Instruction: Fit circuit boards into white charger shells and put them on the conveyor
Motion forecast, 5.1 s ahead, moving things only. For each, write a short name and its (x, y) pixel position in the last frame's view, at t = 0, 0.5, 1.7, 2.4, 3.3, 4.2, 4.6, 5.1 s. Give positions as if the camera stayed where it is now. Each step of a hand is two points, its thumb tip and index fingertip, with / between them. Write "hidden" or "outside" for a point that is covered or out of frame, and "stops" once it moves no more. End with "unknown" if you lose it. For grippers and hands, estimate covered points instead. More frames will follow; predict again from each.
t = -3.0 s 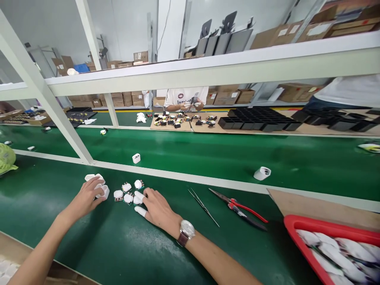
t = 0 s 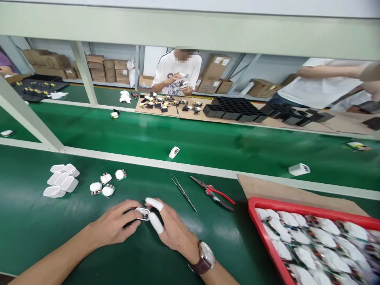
white charger shell: (142, 214) (128, 194) (223, 156) stops
white charger shell: (69, 184) (69, 184) (63, 187) (131, 198) (133, 210) (136, 213) (136, 213) (139, 211)
circuit board with white cap: (121, 174) (121, 174) (123, 175) (147, 197) (145, 211) (142, 215) hidden hidden
metal tweezers: (184, 194) (184, 194) (184, 194) (184, 194) (184, 194) (184, 194) (184, 194) (174, 189)
left hand: (135, 219)/(144, 220) (136, 195)/(134, 197) (68, 190)/(66, 193) (134, 207)/(136, 186) (140, 222)/(141, 203) (141, 219)/(145, 201) (139, 218)/(145, 205) (133, 215)/(138, 218)
right hand: (151, 214)/(145, 200) (156, 205)/(149, 193) (125, 182)/(124, 180) (152, 205)/(148, 195) (152, 215)/(147, 204) (148, 221)/(141, 214) (141, 224)/(137, 213) (180, 196)/(173, 191)

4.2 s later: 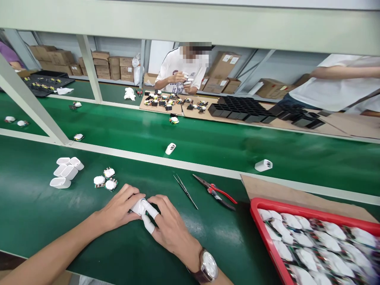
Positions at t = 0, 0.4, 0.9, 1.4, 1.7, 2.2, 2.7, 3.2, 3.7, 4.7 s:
white charger shell: (138, 207) (138, 207) (140, 205) (140, 203) (140, 203) (141, 204) (142, 204) (141, 189) (110, 138) (141, 145)
white charger shell: (77, 163) (77, 163) (77, 163) (77, 163) (77, 163) (77, 163) (77, 163) (77, 163) (77, 163) (127, 197)
circuit board with white cap: (78, 137) (78, 137) (78, 137) (78, 137) (78, 137) (78, 137) (78, 137) (78, 137) (78, 137) (141, 198)
metal tweezers: (186, 191) (186, 191) (176, 186) (154, 203) (152, 201) (151, 202) (161, 186) (161, 183) (177, 177) (183, 189)
left hand: (142, 213)/(146, 196) (141, 212)/(147, 200) (135, 209)/(140, 212) (137, 208)/(140, 204) (137, 208)/(138, 200) (138, 208)/(138, 201) (136, 209)/(142, 209) (135, 183)/(132, 184) (108, 135)/(105, 138) (125, 202)/(130, 195)
right hand: (149, 214)/(143, 208) (142, 217)/(139, 206) (182, 193)/(174, 188) (168, 210)/(162, 214) (164, 207)/(159, 212) (165, 207)/(160, 214) (172, 190)/(164, 188) (173, 192)/(167, 184) (184, 186)/(179, 183) (150, 192)/(144, 182)

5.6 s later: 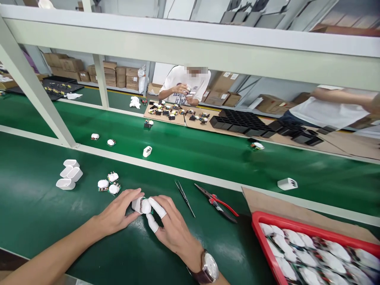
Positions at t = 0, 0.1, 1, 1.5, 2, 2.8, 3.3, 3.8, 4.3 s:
white charger shell: (138, 205) (137, 205) (140, 207) (139, 205) (142, 205) (158, 182) (145, 141) stops
circuit board with white cap: (110, 142) (110, 142) (110, 142) (110, 142) (110, 142) (110, 142) (110, 142) (165, 160) (161, 196)
circuit board with white cap: (95, 136) (95, 136) (95, 136) (95, 136) (95, 136) (95, 136) (149, 146) (143, 183) (139, 184)
left hand: (138, 211)/(141, 189) (138, 211)/(141, 190) (138, 219)/(143, 195) (137, 218)/(144, 194) (136, 218)/(143, 196) (138, 181)/(141, 182) (144, 148)/(147, 141) (143, 189)/(152, 176) (69, 193)/(66, 190)
right hand: (153, 213)/(148, 198) (153, 214)/(147, 198) (142, 220)/(138, 209) (146, 218)/(138, 211) (145, 218)/(139, 208) (160, 201)/(154, 191) (160, 186)/(157, 175) (166, 162)/(163, 156) (162, 200)/(159, 186)

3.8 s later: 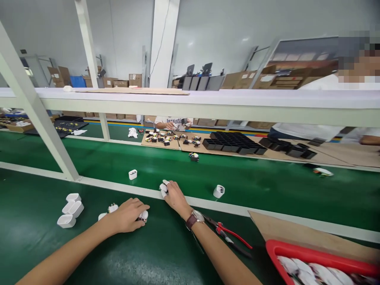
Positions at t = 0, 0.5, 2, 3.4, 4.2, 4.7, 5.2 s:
white charger shell: (66, 222) (66, 226) (143, 239) (145, 248) (149, 241) (141, 193) (163, 240)
circuit board with white cap: (164, 189) (161, 230) (150, 241) hidden hidden hidden hidden
left hand: (144, 222)/(152, 208) (69, 231)/(67, 228) (146, 253)/(151, 232) (141, 262)/(149, 230) (143, 236)/(143, 241) (137, 193)/(132, 192) (154, 235)/(160, 238)
right hand: (165, 191)/(162, 184) (164, 236)/(160, 218) (162, 255)/(154, 239) (147, 262)/(142, 250) (157, 261)/(151, 229) (160, 246)/(154, 226) (159, 251)/(160, 224)

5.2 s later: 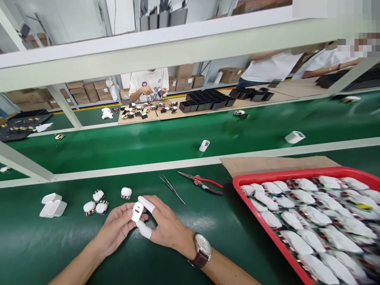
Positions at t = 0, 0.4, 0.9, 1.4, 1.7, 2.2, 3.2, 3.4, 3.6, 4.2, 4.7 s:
white charger shell: (137, 211) (139, 212) (89, 164) (134, 168) stops
white charger shell: (58, 209) (58, 209) (56, 210) (54, 211) (87, 217) (130, 213) (130, 216) (130, 218) (132, 220) (132, 219) (135, 218)
circuit board with white cap: (126, 192) (126, 192) (126, 192) (123, 192) (137, 200) (142, 204) (137, 216) (137, 218) (134, 219) hidden hidden
metal tweezers: (173, 190) (173, 190) (173, 190) (173, 190) (173, 190) (173, 190) (173, 190) (173, 190) (173, 190) (173, 190) (166, 182)
left hand: (135, 208)/(143, 207) (137, 208)/(140, 209) (101, 162)/(97, 160) (55, 220)/(56, 216) (88, 228)/(90, 227) (133, 228)/(129, 198) (131, 222)/(131, 199) (132, 223)/(132, 201) (133, 228)/(133, 202) (129, 227)/(134, 222) (130, 226)/(136, 226)
right hand: (143, 219)/(138, 197) (144, 219)/(138, 196) (147, 208)/(141, 192) (130, 195)/(121, 193) (139, 203)/(135, 200) (146, 209)/(139, 199) (145, 222)/(135, 217) (143, 223)/(133, 217) (141, 225)/(130, 216) (139, 224)/(130, 218) (163, 193)/(157, 188)

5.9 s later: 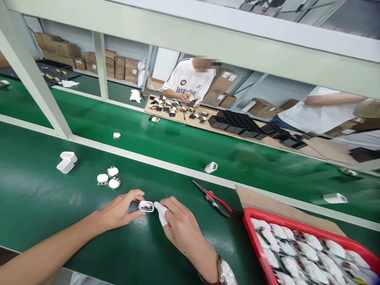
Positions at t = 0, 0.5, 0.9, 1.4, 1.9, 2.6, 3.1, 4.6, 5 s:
white charger shell: (146, 207) (150, 205) (153, 208) (165, 209) (163, 197) (141, 138) stops
white charger shell: (65, 165) (65, 165) (65, 165) (65, 165) (65, 165) (65, 165) (83, 172) (144, 198) (141, 200)
circuit board with white cap: (117, 135) (117, 135) (117, 135) (117, 135) (117, 135) (117, 135) (165, 175) (237, 218) (197, 205)
metal tweezers: (154, 206) (154, 207) (153, 205) (166, 198) (167, 198) (187, 193) stops
left hand: (141, 212)/(144, 195) (141, 212)/(143, 194) (143, 211)/(149, 206) (143, 210)/(149, 211) (141, 184)/(140, 185) (91, 135)/(83, 127) (85, 179)/(81, 179) (146, 209)/(146, 193) (145, 208)/(147, 195)
right hand: (167, 212)/(159, 219) (164, 211)/(157, 216) (165, 213)/(159, 217) (172, 200)/(166, 199) (171, 199)/(166, 193) (167, 162)/(170, 152) (151, 174)/(147, 171) (163, 211)/(169, 197) (158, 213)/(156, 202)

